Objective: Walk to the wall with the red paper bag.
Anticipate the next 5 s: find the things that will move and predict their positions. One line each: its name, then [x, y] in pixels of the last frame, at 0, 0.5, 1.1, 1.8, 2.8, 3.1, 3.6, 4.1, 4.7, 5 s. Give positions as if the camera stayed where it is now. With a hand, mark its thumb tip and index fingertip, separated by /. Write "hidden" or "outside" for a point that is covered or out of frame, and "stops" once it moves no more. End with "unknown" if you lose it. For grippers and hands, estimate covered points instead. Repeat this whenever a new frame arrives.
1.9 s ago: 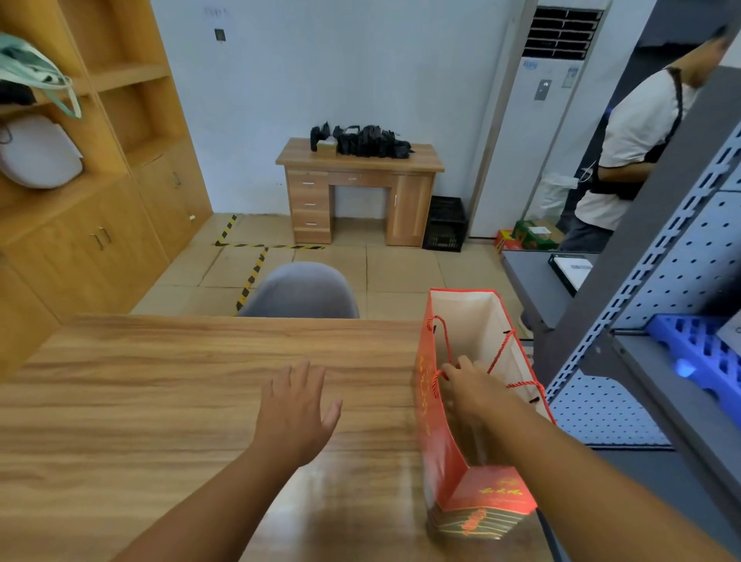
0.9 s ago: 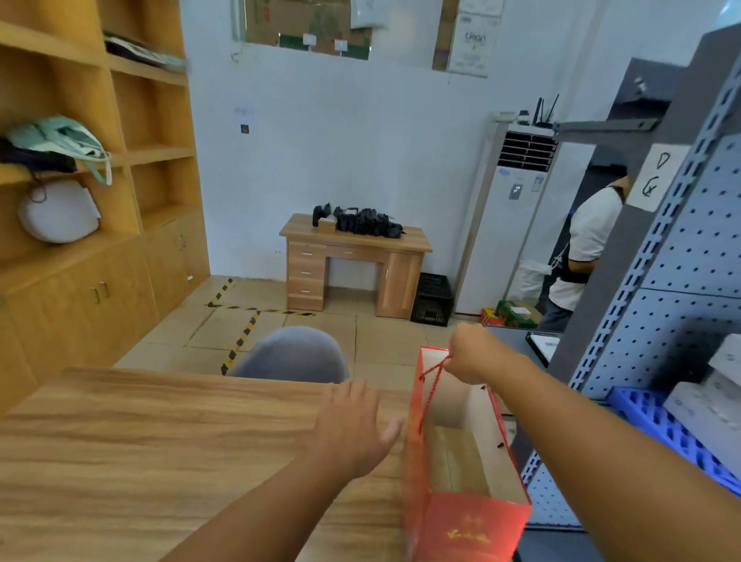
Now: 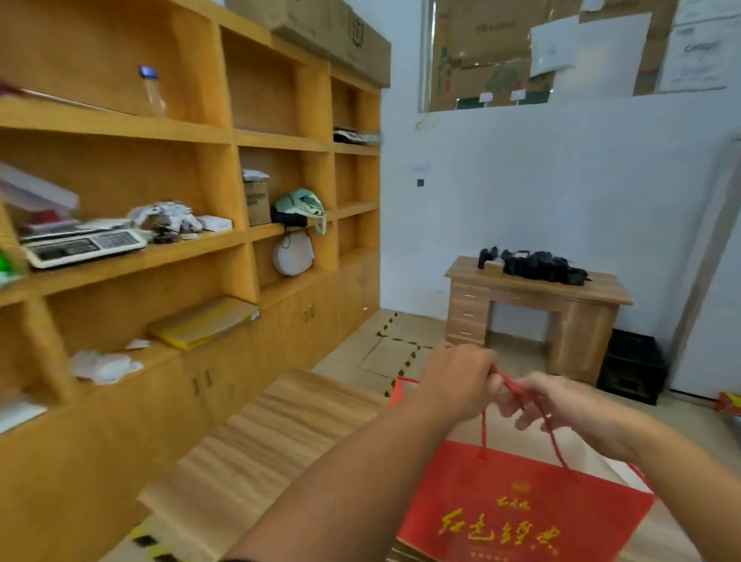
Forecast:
red paper gift bag: [521, 498] hidden hidden outside outside outside outside [41, 364] [92, 345] [117, 329]

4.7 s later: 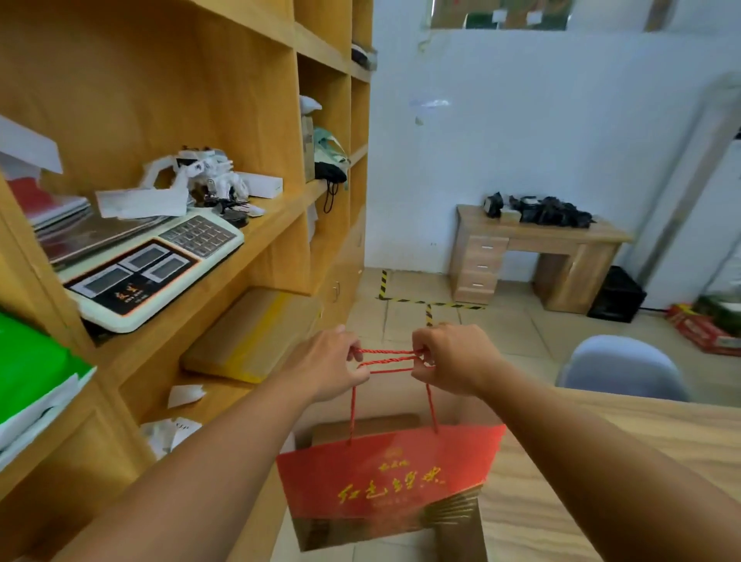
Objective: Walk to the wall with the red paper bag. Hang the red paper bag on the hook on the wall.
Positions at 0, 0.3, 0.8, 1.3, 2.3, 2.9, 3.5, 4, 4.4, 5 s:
red paper gift bag: [389, 468] [374, 414] [382, 344] [397, 287] [400, 234] [416, 207] [413, 192] [421, 186] [421, 179] [416, 170]
left hand: [370, 367]/[361, 360] [361, 331]/[353, 324] [377, 285]/[373, 279] [391, 251]/[386, 242] [399, 216]/[395, 212] [415, 191]/[411, 189] [413, 179]/[411, 177] [420, 173]/[418, 172] [421, 167]/[418, 166] [416, 160]/[412, 159]
right hand: [411, 361]/[417, 351] [407, 326]/[407, 324] [407, 285]/[411, 279] [413, 247]/[417, 241] [414, 211]/[421, 209] [428, 185]/[432, 184] [424, 175]/[428, 175] [430, 171]/[433, 170] [431, 164]/[433, 163] [424, 157]/[425, 157]

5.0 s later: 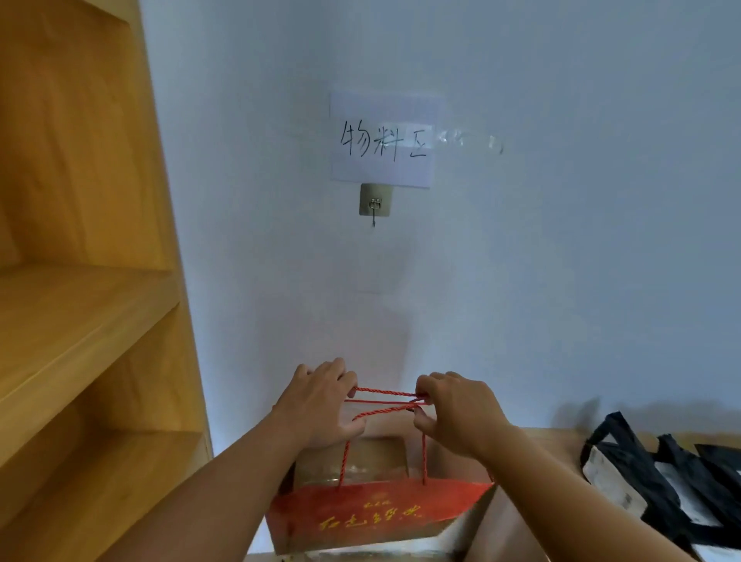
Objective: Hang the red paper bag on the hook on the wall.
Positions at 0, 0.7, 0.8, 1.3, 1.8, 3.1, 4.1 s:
red paper gift bag: [373, 492] [358, 363] [357, 348] [358, 310] [373, 318] [368, 335] [360, 336]
left hand: [368, 418]/[350, 391] [355, 292]/[341, 285] [356, 274]/[344, 269] [348, 220]/[347, 212] [358, 238]/[350, 229] [360, 383]/[358, 364] [365, 384]/[359, 366]
right hand: [410, 404]/[415, 391] [387, 283]/[389, 285] [389, 268]/[389, 271] [394, 216]/[394, 213] [395, 235]/[390, 233] [392, 265]/[398, 259] [399, 291]/[402, 282]

